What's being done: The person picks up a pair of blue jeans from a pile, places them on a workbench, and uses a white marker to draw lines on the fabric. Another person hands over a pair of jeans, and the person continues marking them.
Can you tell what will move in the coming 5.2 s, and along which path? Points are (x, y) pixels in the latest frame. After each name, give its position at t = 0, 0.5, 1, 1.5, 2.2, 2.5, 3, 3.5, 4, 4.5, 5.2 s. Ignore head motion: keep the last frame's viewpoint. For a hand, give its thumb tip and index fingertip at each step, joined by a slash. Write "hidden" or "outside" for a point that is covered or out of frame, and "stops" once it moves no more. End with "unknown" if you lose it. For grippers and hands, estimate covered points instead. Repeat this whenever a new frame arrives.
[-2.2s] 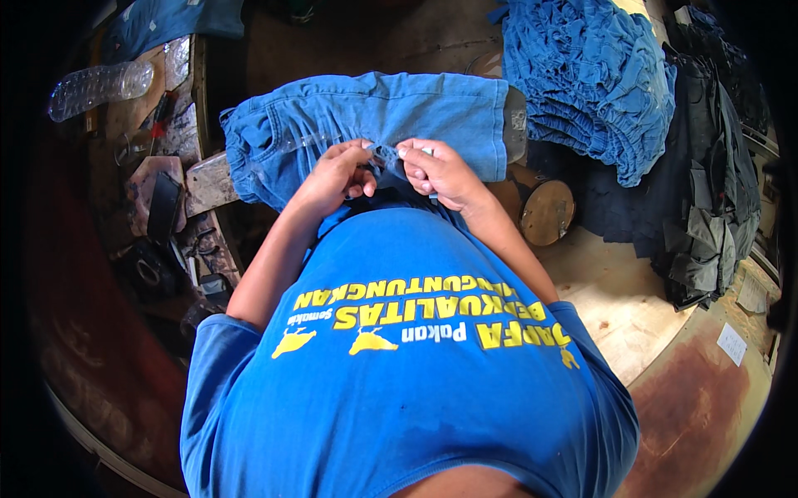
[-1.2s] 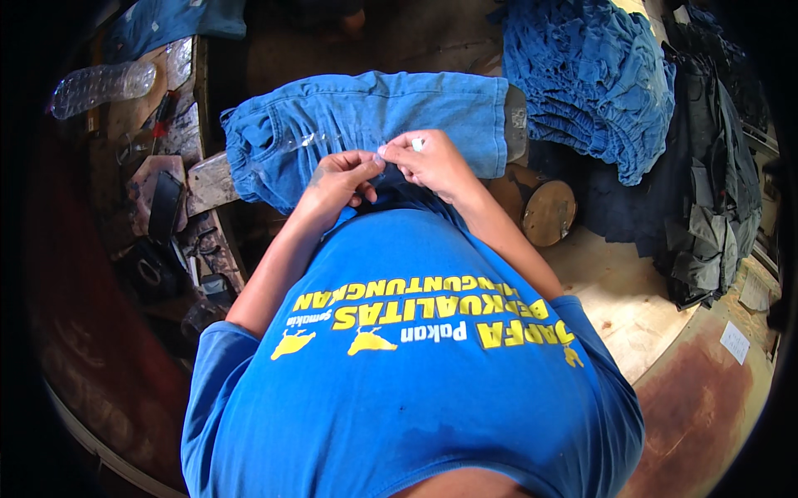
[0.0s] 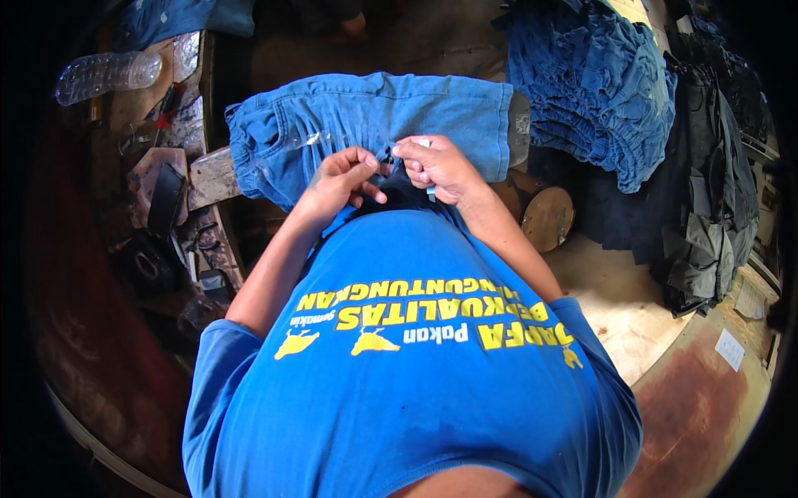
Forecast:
white marker: (425, 144) (433, 147) (439, 143) (444, 145) hidden hidden hidden hidden (453, 125) stops
blue denim shorts: (372, 124) (371, 124) (368, 124) (359, 126) (357, 121) (360, 122) (355, 119) (358, 119) (366, 124) stops
left hand: (373, 157)/(376, 167) (381, 148)/(384, 160) (380, 151)/(382, 159) (396, 148)/(395, 160) (404, 144)/(404, 156) (401, 146)/(404, 161) (410, 130)/(405, 142) (403, 136)/(406, 147) (395, 145)/(398, 152) (391, 151)/(394, 159) (397, 153)/(399, 159)
right hand: (396, 147)/(395, 153) (405, 143)/(417, 167) (409, 143)/(420, 162) (415, 142)/(424, 160) (424, 136)/(442, 152) (426, 136)/(441, 154) (430, 117)/(440, 137) (430, 113)/(440, 134) (421, 116)/(431, 136) stops

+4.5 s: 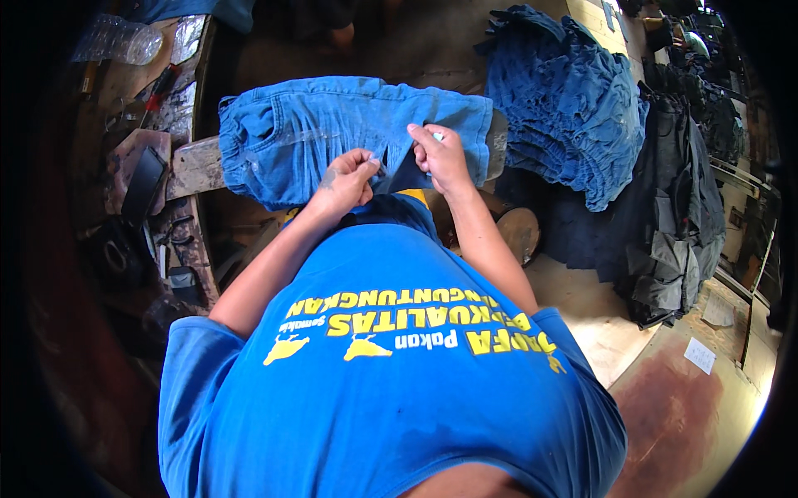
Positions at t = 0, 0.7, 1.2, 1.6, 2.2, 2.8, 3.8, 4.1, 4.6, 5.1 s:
white marker: (439, 137) (436, 137) (436, 138) (437, 139) (434, 142) (434, 144) (423, 153) (426, 151) (430, 148) (435, 145)
left hand: (376, 157)/(378, 166) (382, 160)/(383, 166) (369, 151)/(373, 163) (372, 147)/(376, 159) (367, 148)/(370, 159) (377, 155)/(377, 163) (363, 177)/(366, 178) (362, 165)/(363, 174) (358, 164)/(357, 169) (373, 154)/(373, 161)
right hand: (410, 125)/(416, 145) (407, 127)/(415, 147) (407, 126)/(414, 147) (408, 127)/(414, 149) (405, 130)/(412, 153) (405, 131)/(413, 154) (398, 141)/(406, 167) (396, 140)/(401, 167) (397, 137)/(401, 165) (405, 133)/(411, 157)

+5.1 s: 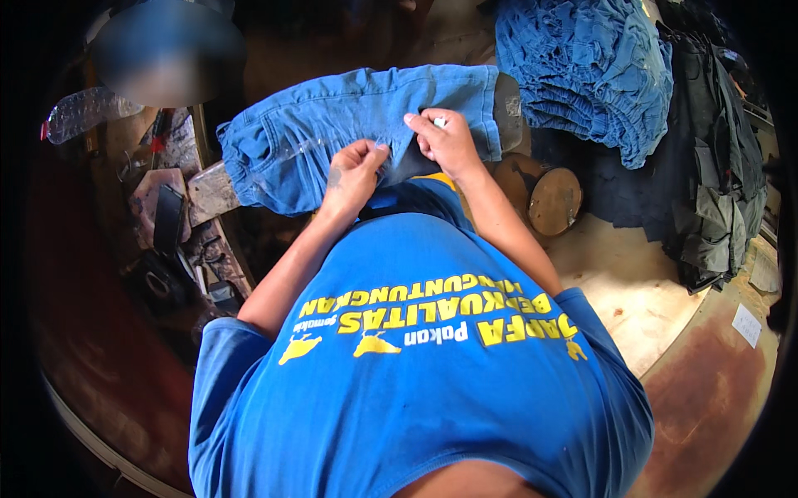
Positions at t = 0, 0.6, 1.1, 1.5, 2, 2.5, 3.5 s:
white marker: (440, 123) (441, 124) (452, 150) (422, 138) (432, 153) (435, 154) hidden
left hand: (378, 144)/(381, 150) (385, 146)/(385, 154) (370, 162)/(371, 146) (374, 171)/(371, 151) (373, 178)/(371, 155) (359, 141)/(354, 131) (232, 170)/(237, 159)
right hand: (405, 117)/(418, 140) (407, 118)/(420, 139) (443, 107)/(421, 121) (408, 133)/(416, 129) (419, 155)/(426, 147) (439, 159)/(446, 152) (281, 184)/(302, 135)

